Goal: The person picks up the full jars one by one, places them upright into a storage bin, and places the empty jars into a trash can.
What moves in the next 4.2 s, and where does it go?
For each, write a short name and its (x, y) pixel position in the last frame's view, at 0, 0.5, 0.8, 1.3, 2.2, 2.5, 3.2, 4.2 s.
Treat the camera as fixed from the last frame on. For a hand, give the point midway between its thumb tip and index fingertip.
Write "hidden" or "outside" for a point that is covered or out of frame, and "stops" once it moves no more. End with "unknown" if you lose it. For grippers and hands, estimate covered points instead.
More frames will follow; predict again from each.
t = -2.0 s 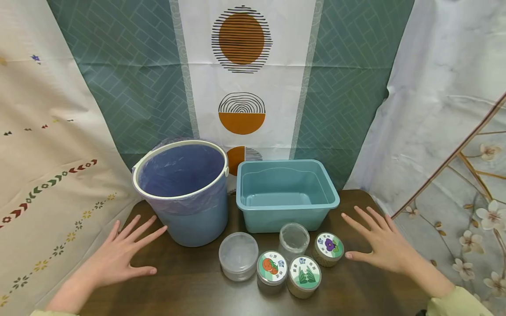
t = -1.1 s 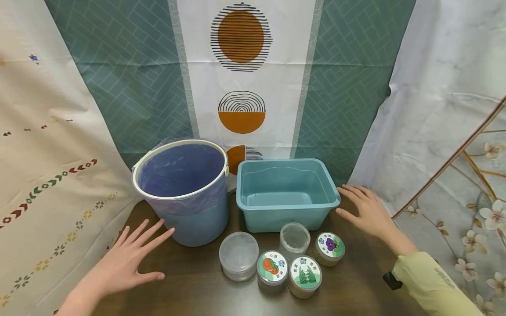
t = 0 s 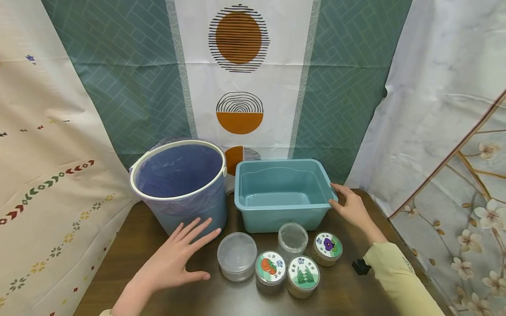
filled jar with green tree lid: (302, 277) (302, 277) (302, 277) (302, 277) (302, 277) (305, 279) (306, 280) (312, 277)
left hand: (212, 255) (252, 252) (272, 255) (296, 266) (314, 278) (312, 280) (312, 283) (319, 283)

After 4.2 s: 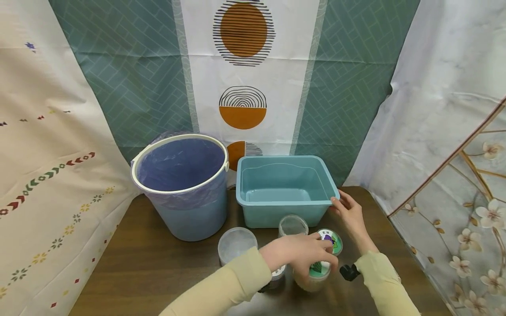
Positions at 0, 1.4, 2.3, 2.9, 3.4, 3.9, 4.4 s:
filled jar with green tree lid: (314, 273) (300, 182) (302, 185) (308, 186) (301, 190) stops
left hand: (320, 279) (309, 178) (310, 181) (316, 181) (319, 183) (322, 186) (327, 198)

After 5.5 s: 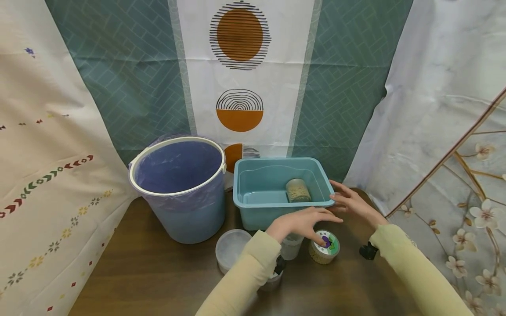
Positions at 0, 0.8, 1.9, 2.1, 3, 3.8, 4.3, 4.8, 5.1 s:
filled jar with purple grape lid: (324, 247) (324, 247) (325, 259) (325, 264) (324, 261) (304, 228) (285, 200) (272, 178) (266, 174)
left hand: (332, 234) (342, 255) (332, 261) (334, 267) (333, 268) (310, 232) (292, 202) (278, 179) (271, 173)

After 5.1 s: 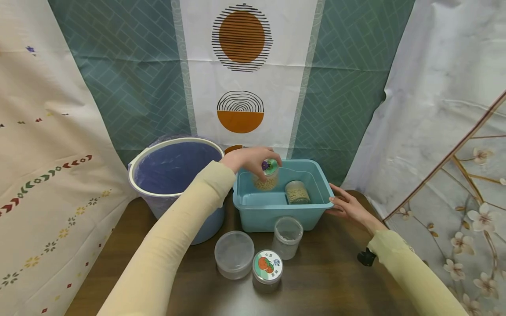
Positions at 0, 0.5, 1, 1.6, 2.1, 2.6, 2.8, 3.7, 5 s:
filled jar with purple grape lid: (266, 176) (267, 176) (267, 183) (263, 188) (264, 203) stops
left hand: (272, 174) (273, 173) (272, 180) (270, 185) (273, 182) (274, 171) (269, 166) (210, 178) (158, 201)

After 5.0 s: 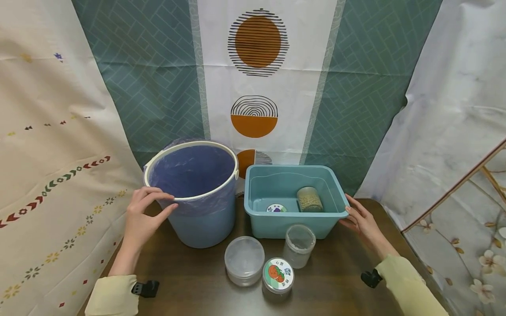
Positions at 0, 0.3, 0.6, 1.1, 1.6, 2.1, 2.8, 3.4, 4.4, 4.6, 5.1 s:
tall empty clear jar: (299, 246) (299, 246) (299, 246) (299, 246) (299, 246) (299, 246) (299, 246) (296, 246) (298, 256) stops
right hand: (345, 201) (345, 201) (345, 201) (345, 201) (345, 201) (333, 196) (287, 230) (284, 241) (291, 253) stops

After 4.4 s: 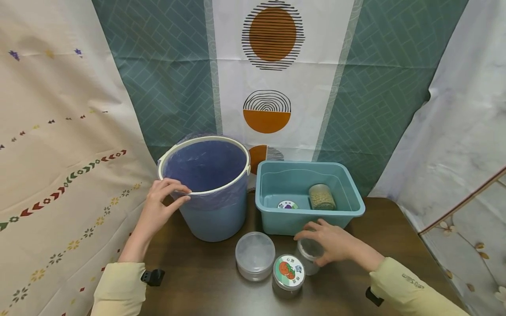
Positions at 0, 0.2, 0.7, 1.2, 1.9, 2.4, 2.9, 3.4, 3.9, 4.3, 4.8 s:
tall empty clear jar: (309, 255) (309, 254) (308, 254) (312, 254) (301, 229) (274, 201) (249, 170) (238, 148) (219, 151) (212, 148) (210, 151)
right hand: (303, 251) (303, 251) (302, 252) (308, 253) (292, 225) (264, 196) (235, 163) (224, 137) (201, 138) stops

